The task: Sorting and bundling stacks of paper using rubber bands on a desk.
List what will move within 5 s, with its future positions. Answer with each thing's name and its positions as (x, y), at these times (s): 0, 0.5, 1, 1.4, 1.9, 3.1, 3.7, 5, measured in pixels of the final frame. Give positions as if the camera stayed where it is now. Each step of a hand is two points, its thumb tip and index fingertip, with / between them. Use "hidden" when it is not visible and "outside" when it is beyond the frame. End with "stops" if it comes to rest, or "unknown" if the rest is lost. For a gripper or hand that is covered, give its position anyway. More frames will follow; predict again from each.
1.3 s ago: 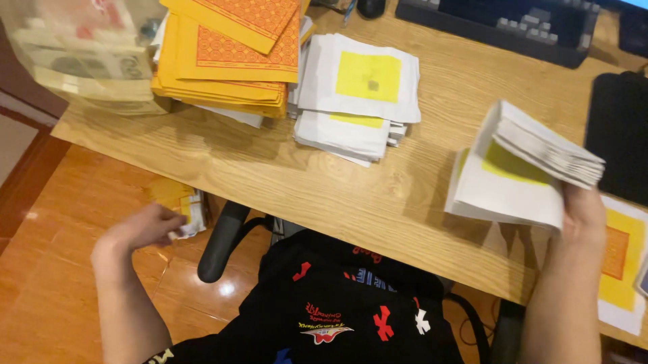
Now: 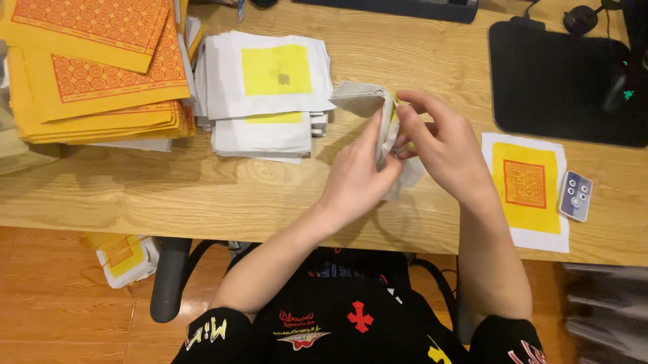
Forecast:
stack of white paper with yellow squares: (387, 131) (386, 152) (412, 159) (410, 148) (426, 174) (432, 182) (418, 184) (420, 188)
left hand: (395, 161)/(386, 105) (386, 150)/(393, 113) (380, 178)/(395, 122) (388, 179)/(381, 102) (411, 202)/(415, 141) (426, 176)/(423, 126) (405, 156)/(409, 141) (404, 176)/(417, 171)
right hand: (406, 109)/(398, 99) (389, 195)/(397, 135) (526, 74)/(539, 46) (485, 141)/(446, 162) (462, 143)/(494, 105) (432, 158)/(398, 135) (430, 197)/(405, 176) (434, 157)/(409, 140)

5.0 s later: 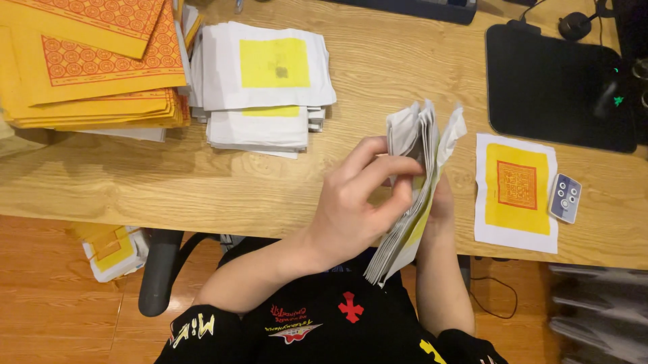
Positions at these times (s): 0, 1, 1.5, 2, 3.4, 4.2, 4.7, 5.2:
stack of white paper with yellow squares: (417, 187) (389, 199) (329, 166) (263, 218) (254, 214) (283, 93) (270, 68) (257, 70)
thin stack of white paper with yellow squares: hidden hidden (381, 193) hidden (259, 80) (268, 107) (274, 124) (274, 124)
left hand: (404, 174)/(417, 169) (386, 206)/(415, 184) (338, 194)/(359, 177) (259, 188)/(280, 185) (250, 186)/(271, 183) (234, 75)/(198, 49) (239, 96)/(198, 63) (238, 117)/(202, 80)
right hand: (431, 157)/(406, 139) (400, 212)/(405, 170) (412, 174)/(413, 154) unknown

